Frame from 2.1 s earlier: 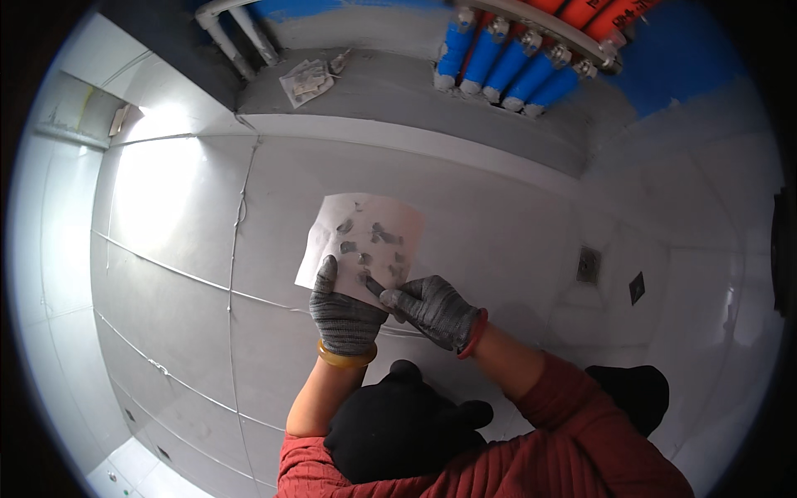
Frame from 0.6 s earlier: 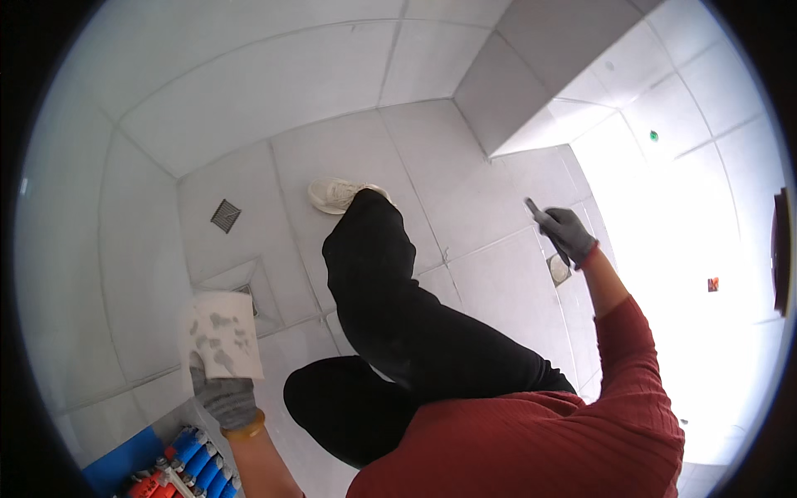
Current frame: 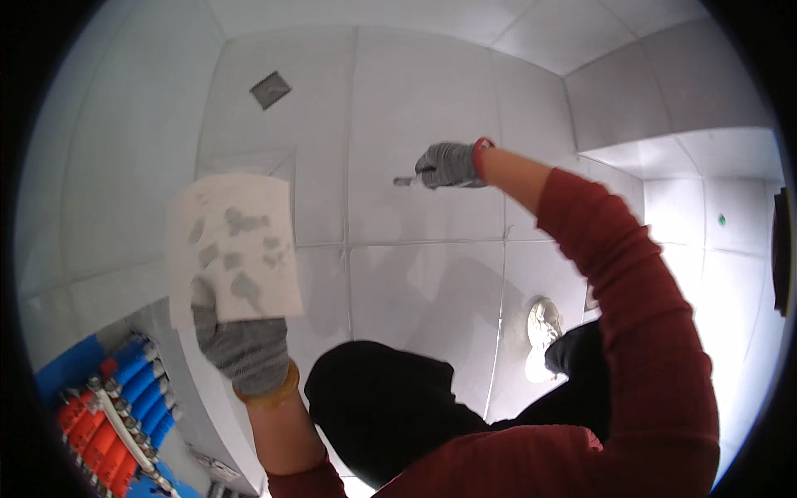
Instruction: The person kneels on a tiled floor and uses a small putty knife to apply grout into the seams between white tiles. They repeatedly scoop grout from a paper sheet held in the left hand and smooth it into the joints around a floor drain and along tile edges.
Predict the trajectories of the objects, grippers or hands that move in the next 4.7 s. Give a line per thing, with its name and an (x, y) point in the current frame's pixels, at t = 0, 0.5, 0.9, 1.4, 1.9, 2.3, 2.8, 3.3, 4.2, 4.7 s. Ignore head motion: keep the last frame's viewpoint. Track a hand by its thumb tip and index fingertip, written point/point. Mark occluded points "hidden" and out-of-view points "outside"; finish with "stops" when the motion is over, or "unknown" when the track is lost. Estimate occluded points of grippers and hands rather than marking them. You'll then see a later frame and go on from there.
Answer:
grout-stained paper sheet: (237, 253) (299, 241) (395, 208) (476, 117) (430, 134) stops
small putty knife: (425, 182) (484, 189) (536, 166) (524, 159) (515, 117) (490, 72) (478, 74) (479, 71) (483, 81) (489, 122)
left hand: (201, 293)/(219, 250) (254, 282)/(272, 247) (347, 238)/(353, 209) (463, 119)/(458, 113) (380, 119)/(364, 107) (389, 137)/(365, 123) stops
right hand: (419, 187)/(435, 184) (476, 190)/(492, 198) (531, 165)/(538, 176) (519, 151)/(520, 165) (510, 111)/(512, 124) (484, 64)/(489, 76) (472, 70)/(476, 79) (474, 66)/(478, 72) (474, 83)/(479, 88) (488, 130)/(488, 130)

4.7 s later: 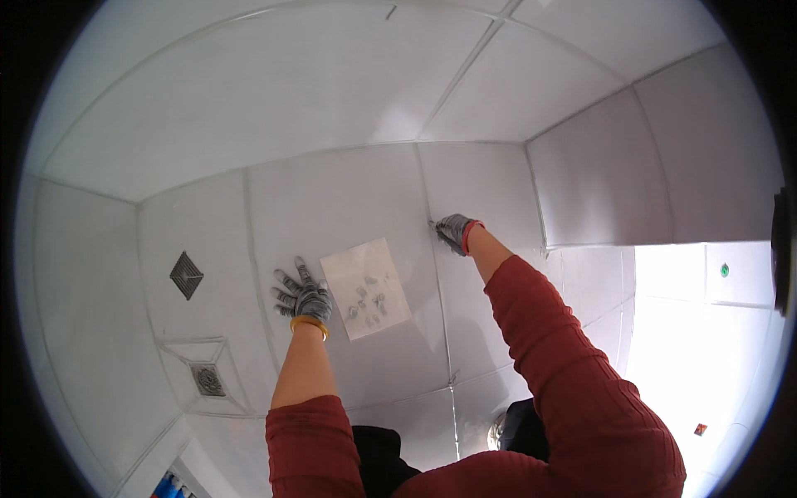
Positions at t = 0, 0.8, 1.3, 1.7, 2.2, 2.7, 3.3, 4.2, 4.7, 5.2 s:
small putty knife: (441, 232) (454, 348) (368, 258) (387, 254) (426, 184) (418, 157) (417, 154) (417, 157) (425, 199) (437, 285)
right hand: (440, 244)/(440, 241) (441, 344)/(453, 356) (358, 264)/(377, 258) (378, 261)/(399, 246) (419, 172)/(416, 184) (413, 152)/(415, 161) (412, 147)/(417, 156) (413, 151)/(414, 159) (437, 210)/(428, 198) (436, 292)/(443, 290)

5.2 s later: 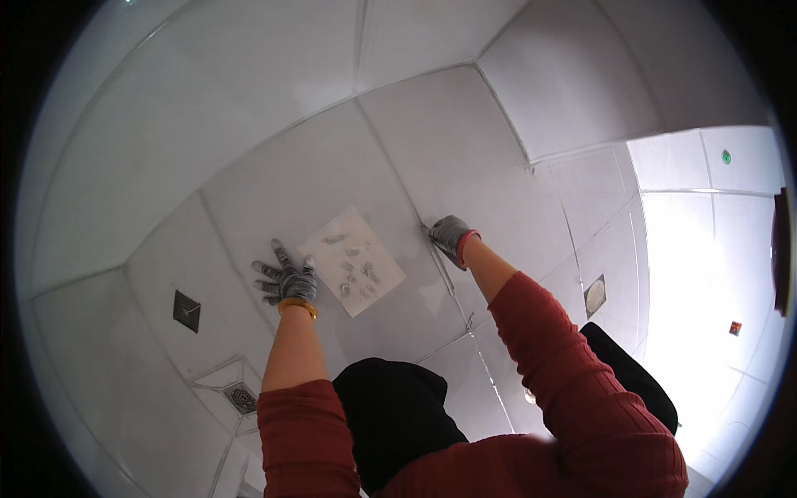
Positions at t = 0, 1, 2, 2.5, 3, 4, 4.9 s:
grout-stained paper sheet: (352, 261) (352, 261) (352, 261) (352, 261) (352, 261) (365, 322) (317, 409)
small putty knife: (432, 237) (454, 300) (495, 408) (499, 387) (504, 352) (362, 343) (452, 325)
left hand: (310, 258)/(272, 244) (297, 246)/(259, 239) (227, 279)/(230, 245) (219, 269)/(229, 238) (285, 246)/(267, 239) (328, 336)/(335, 334) (287, 441)/(282, 412)
right hand: (432, 244)/(440, 240) (449, 294)/(458, 303) (494, 407)/(496, 410) (511, 453)/(512, 451) (503, 351)/(505, 354) (355, 336)/(355, 352) (458, 329)/(470, 316)

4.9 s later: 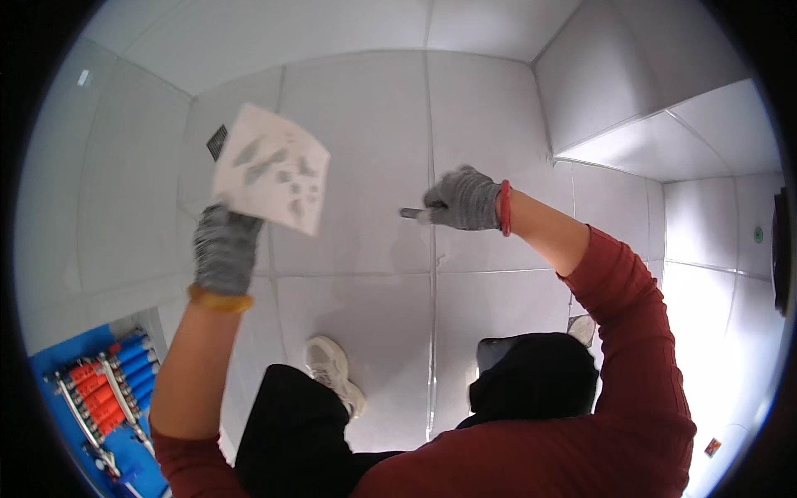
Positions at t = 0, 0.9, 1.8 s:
grout-stained paper sheet: (270, 169) (250, 263) (257, 258)
small putty knife: (426, 215) (449, 275) (445, 272)
left hand: (221, 201)/(239, 183) (201, 290)/(211, 270) (206, 281)/(219, 265)
right hand: (429, 219)/(446, 219) (448, 277)/(458, 273) (448, 274)/(457, 271)

